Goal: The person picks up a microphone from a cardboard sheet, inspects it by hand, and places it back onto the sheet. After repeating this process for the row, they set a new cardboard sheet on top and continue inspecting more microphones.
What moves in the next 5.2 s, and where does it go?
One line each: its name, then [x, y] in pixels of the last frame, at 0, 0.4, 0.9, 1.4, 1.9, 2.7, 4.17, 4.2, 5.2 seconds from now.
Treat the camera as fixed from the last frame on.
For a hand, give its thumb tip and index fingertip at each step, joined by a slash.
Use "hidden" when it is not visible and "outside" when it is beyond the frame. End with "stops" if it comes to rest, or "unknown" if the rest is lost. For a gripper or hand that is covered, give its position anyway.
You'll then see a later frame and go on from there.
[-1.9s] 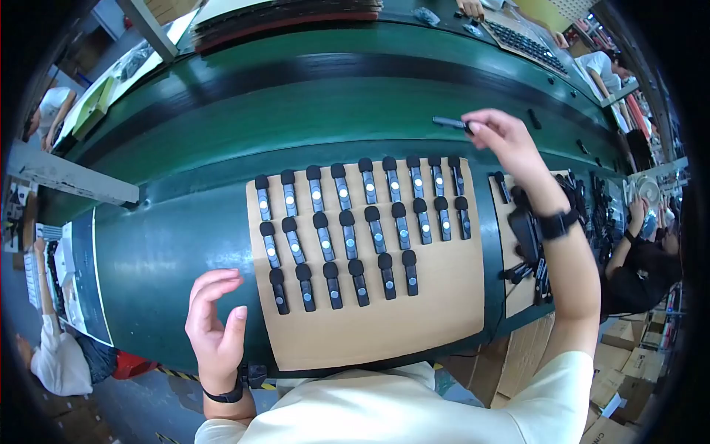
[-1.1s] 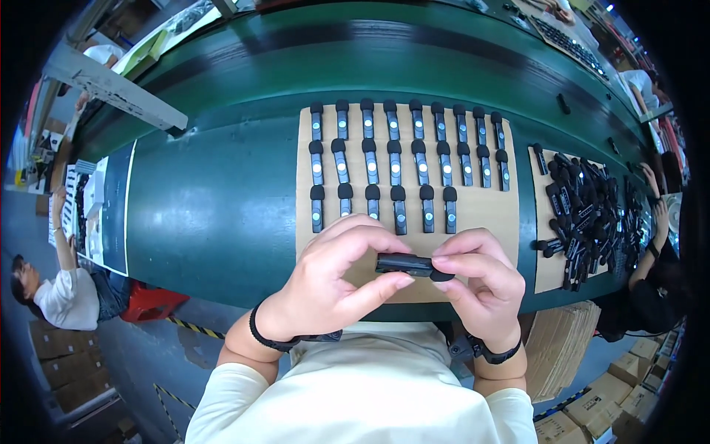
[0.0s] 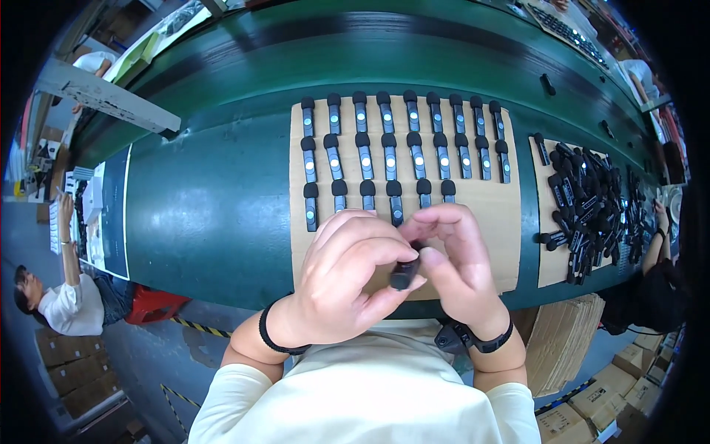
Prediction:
black clip-on microphone: [406, 268] [405, 273] [476, 204] [471, 197] stops
black clip-on microphone: [548, 84] [548, 84] [548, 84] [548, 84] [548, 84] [523, 137] [427, 272] [428, 272] [468, 247]
left hand: [412, 275]/[409, 252] [402, 275]/[402, 251] [292, 234]/[286, 212] [271, 211]/[268, 196] [261, 209]/[261, 193] [283, 230]/[277, 210] [411, 277]/[412, 261] [411, 277]/[413, 261] [357, 271]/[357, 244]
right hand: [418, 261]/[419, 222] [405, 283]/[409, 258] [484, 234]/[486, 222] [484, 239]/[479, 227] [531, 114]/[529, 98] [536, 165]/[543, 148] [431, 269]/[440, 242] [431, 267]/[440, 242] [461, 257]/[470, 238]

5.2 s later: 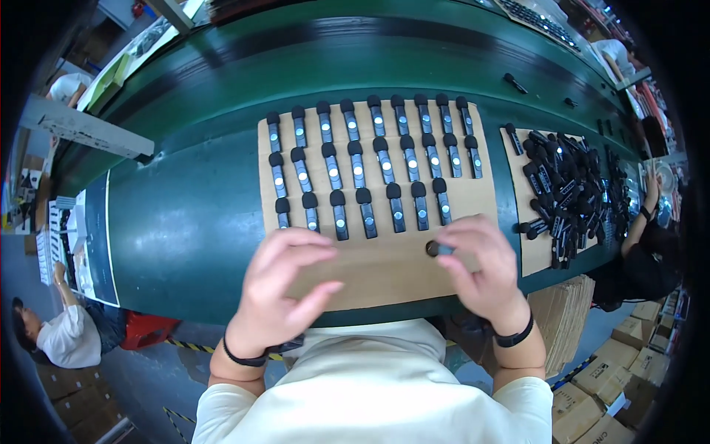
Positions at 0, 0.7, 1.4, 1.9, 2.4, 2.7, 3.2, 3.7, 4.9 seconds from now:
black clip-on microphone: [440, 249] [463, 198] stops
black clip-on microphone: [515, 83] [515, 83] [488, 76] [492, 92] [387, 278] [362, 299] [369, 294] [368, 287] [484, 211]
left hand: [333, 281]/[329, 256] [267, 242]/[263, 224] [260, 236]/[256, 223] [268, 250]/[262, 234] [373, 298]/[372, 263] [369, 301]/[367, 274] [372, 300]/[371, 275] [373, 298]/[371, 274] [247, 238]/[244, 231]
right hand: [436, 258]/[443, 238] [473, 232]/[474, 224] [495, 91]/[497, 77] [503, 111]/[499, 96] [417, 287]/[409, 268] [391, 295]/[388, 271] [395, 294]/[391, 273] [390, 291]/[390, 273] [489, 242]/[489, 224]

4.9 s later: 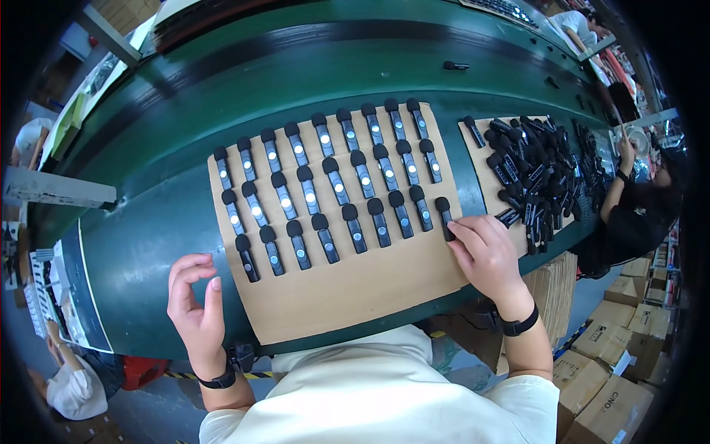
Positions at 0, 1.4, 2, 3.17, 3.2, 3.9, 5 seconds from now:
black clip-on microphone: [456, 65] [446, 72] [342, 327] [317, 346] [317, 346] [313, 337] [251, 328]
left hand: [215, 280]/[211, 274] [212, 273]/[208, 268] [319, 327]/[310, 296] [329, 330]/[324, 311] [329, 330]/[324, 311] [338, 329]/[324, 305] [262, 319]/[249, 300]
right hand: [457, 244]/[455, 227] [449, 86]/[444, 74] [366, 312]/[360, 294] [351, 321]/[348, 305] [351, 321]/[348, 305] [347, 320]/[347, 302] [354, 332]/[342, 319]

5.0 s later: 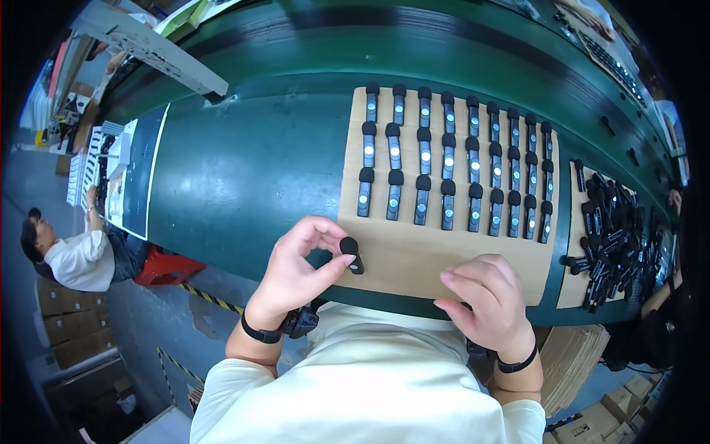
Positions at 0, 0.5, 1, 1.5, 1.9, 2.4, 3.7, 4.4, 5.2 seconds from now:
black clip-on microphone: [352, 255] [356, 247] [359, 238] stops
black clip-on microphone: [607, 125] [607, 125] [607, 125] [607, 125] [586, 102] [594, 99] [437, 307] [440, 300] [383, 250]
left hand: [351, 256]/[348, 232] [354, 244]/[352, 226] [342, 234]/[336, 222] [305, 214]/[286, 173] [312, 231]/[285, 175] [309, 225]/[288, 174] [413, 303]/[431, 287] [428, 295]/[439, 278] [348, 264]/[342, 240]
right hand: [439, 302]/[444, 281] [453, 289]/[457, 271] [545, 249]/[550, 231] [587, 135]/[591, 120] [581, 122]/[587, 113] [580, 122]/[580, 114] [437, 306]/[450, 286] [445, 301]/[458, 281] [401, 283]/[394, 269]

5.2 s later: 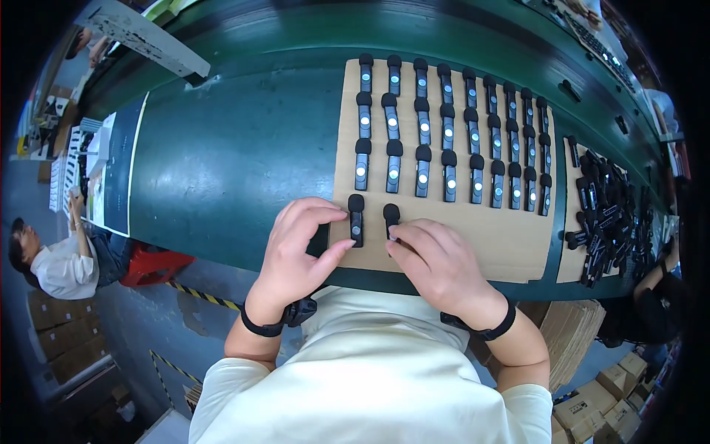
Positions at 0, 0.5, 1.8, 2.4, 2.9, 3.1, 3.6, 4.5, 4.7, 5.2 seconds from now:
black clip-on microphone: [392, 222] [393, 217] [399, 207] stops
black clip-on microphone: [570, 90] [570, 90] [561, 90] [463, 272] [444, 282] [441, 276] [443, 273] [422, 226] [426, 214] [426, 214]
left hand: [347, 244]/[340, 217] [351, 251]/[351, 221] [332, 205]/[322, 192] [435, 290]/[450, 252] [422, 287]/[434, 264] [432, 284]/[439, 257] [427, 277]/[436, 251] [340, 217]/[338, 198] [323, 207]/[321, 189] [294, 180]/[294, 157]
right hand: [404, 261]/[396, 246] [406, 254]/[398, 239] [566, 108]/[567, 92] [457, 282]/[470, 254] [444, 285]/[458, 262] [443, 282]/[457, 262] [442, 277]/[454, 261] [440, 260]/[436, 246] [488, 255]/[489, 235] [572, 112]/[577, 99]

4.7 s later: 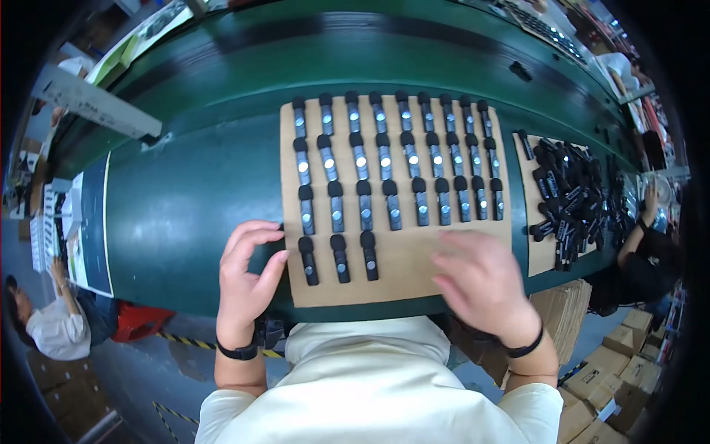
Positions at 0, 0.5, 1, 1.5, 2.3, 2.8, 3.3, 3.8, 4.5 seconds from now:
black clip-on microphone: [521, 71] [521, 71] [506, 63] [547, 106] [445, 291] [402, 309] [398, 305] [396, 301] [398, 287]
black clip-on microphone: hidden hidden hidden hidden [492, 302] [456, 317] [459, 306] [463, 308] [456, 308]
left hand: [283, 254]/[277, 238] [254, 228]/[251, 207] [247, 231]/[247, 203] [252, 221]/[254, 208] [398, 301]/[403, 267] [389, 307]/[394, 287] [390, 304]/[398, 282] [397, 305]/[400, 283] [383, 295]/[386, 266]
right hand: [448, 274]/[445, 257] [525, 105]/[529, 91] [510, 73]/[511, 65] [536, 115]/[537, 113] [451, 287]/[460, 265] [410, 309]/[419, 285] [411, 299]/[420, 278] [417, 301]/[419, 275] [422, 292]/[423, 274]

